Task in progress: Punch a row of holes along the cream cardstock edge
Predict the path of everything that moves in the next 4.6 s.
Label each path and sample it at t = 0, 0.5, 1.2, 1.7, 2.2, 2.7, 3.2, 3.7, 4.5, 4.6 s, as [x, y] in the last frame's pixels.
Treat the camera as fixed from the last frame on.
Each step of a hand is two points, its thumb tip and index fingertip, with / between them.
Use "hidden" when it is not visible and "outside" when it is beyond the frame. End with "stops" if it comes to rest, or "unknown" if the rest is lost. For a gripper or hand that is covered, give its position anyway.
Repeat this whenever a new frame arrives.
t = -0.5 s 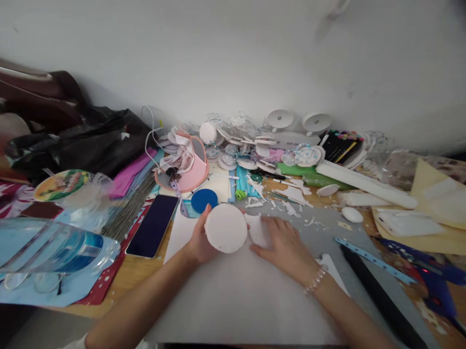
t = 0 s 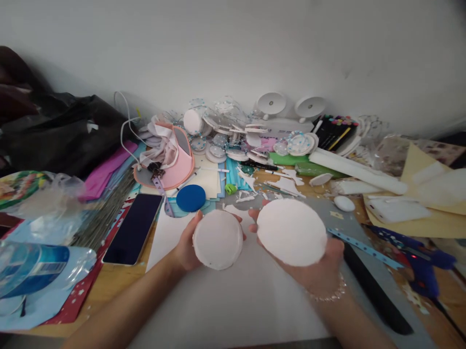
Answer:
white foam disc: [218, 239] [228, 246] [227, 254] [226, 253] [239, 234] [246, 238] [246, 238] [244, 236] [244, 240] [245, 243]
white foam disc: [291, 232] [253, 254] [236, 254] [235, 253] [242, 241] [248, 243] [248, 243] [246, 241] [247, 244] [248, 247]
left hand: [200, 210]/[237, 219] [217, 221]/[246, 227] [224, 235]/[246, 227] [225, 234]/[246, 229] [220, 236]/[237, 227] [239, 252]/[243, 243] [240, 254]/[238, 251] [240, 252]/[240, 248] [244, 254]/[250, 241] [244, 257]/[251, 243]
right hand: [337, 242]/[268, 202] [249, 309]/[256, 221] [230, 300]/[243, 225] [229, 295]/[241, 223] [250, 247]/[248, 232] [257, 249]/[252, 240] [255, 251]/[252, 245] [256, 249]/[256, 243] [257, 252]/[253, 239] [256, 255]/[251, 239]

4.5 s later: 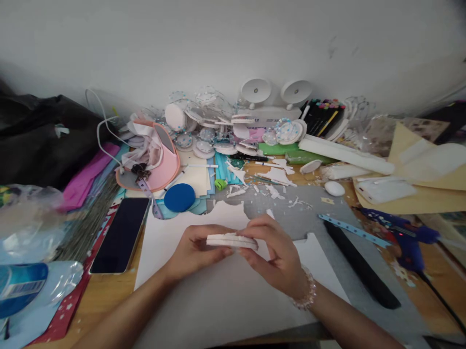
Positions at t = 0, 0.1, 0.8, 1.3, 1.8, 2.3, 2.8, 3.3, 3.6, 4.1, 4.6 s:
white foam disc: [231, 238] [232, 242] [235, 243] [236, 247] [237, 247] [234, 244] [233, 242] [232, 242] [231, 241] [224, 235] [236, 249]
white foam disc: [231, 244] [232, 248] [235, 249] [236, 252] [237, 252] [234, 250] [233, 247] [232, 246] [231, 245] [224, 241] [236, 255]
left hand: [232, 252]/[238, 238] [232, 256]/[239, 241] [233, 260]/[240, 250] [232, 260]/[235, 248] [233, 261]/[237, 252] [235, 262]/[238, 256] [235, 258]/[238, 254] [237, 256]/[238, 249] [235, 253]/[238, 246] [226, 253]/[228, 241] [239, 267]/[243, 259]
right hand: [244, 249]/[238, 237] [242, 253]/[236, 238] [240, 258]/[238, 240] [244, 259]/[234, 241] [240, 259]/[233, 244] [243, 251]/[241, 243] [241, 254]/[241, 243] [241, 251]/[235, 236] [242, 251]/[234, 238] [241, 250]/[238, 236] [238, 262]/[230, 243]

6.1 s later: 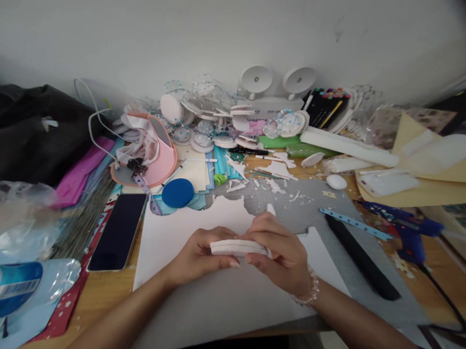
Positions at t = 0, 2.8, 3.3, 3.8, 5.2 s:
white foam disc: [239, 245] [246, 231] [244, 232] [235, 262] [282, 205]
white foam disc: [239, 251] [246, 227] [244, 229] [236, 261] [282, 203]
right hand: [247, 259]/[236, 242] [254, 218]/[246, 215] [254, 218]/[245, 215] [245, 261]/[234, 250] [298, 207]/[301, 190]

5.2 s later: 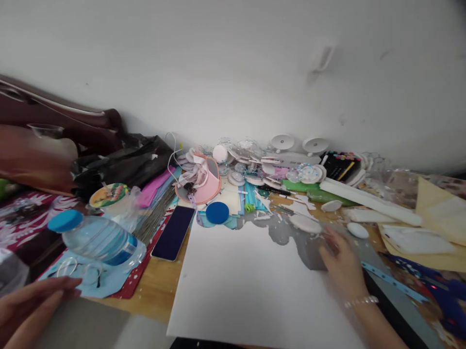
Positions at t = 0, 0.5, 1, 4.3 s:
clear water bottle with blue cap: [102, 240] [118, 220] [145, 186] hidden
right hand: [320, 240]/[323, 227] [289, 266]/[283, 249] [287, 267]/[280, 254] [286, 269]/[280, 256]

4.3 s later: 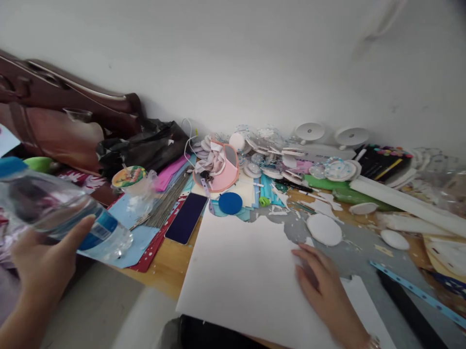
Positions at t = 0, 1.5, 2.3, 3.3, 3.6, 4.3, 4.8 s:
round blue lid: [230, 203] [227, 201] [296, 194] [305, 199] stops
cream cardstock sheet: [242, 189] [242, 189] [242, 189] [240, 187] [239, 187] [244, 180] [243, 180]
right hand: [300, 267]/[294, 254] [228, 216]/[231, 197] [295, 194]/[291, 185] [251, 239]/[245, 217] [255, 236]/[248, 218] [247, 185]/[244, 192] [257, 183]/[254, 183]

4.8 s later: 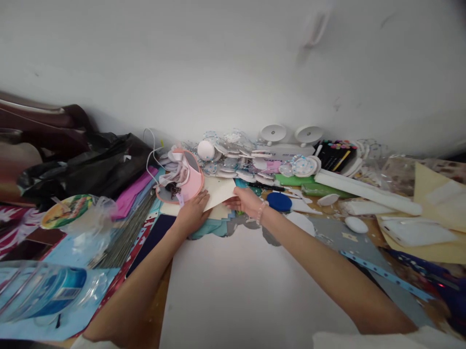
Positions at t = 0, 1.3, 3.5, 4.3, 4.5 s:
cream cardstock sheet: [217, 192] [242, 238] [279, 329] [273, 317] [271, 309]
left hand: [212, 209]/[212, 196] [185, 204]/[207, 204] [252, 290]/[250, 318] [250, 273]/[252, 261] [249, 275]/[256, 268]

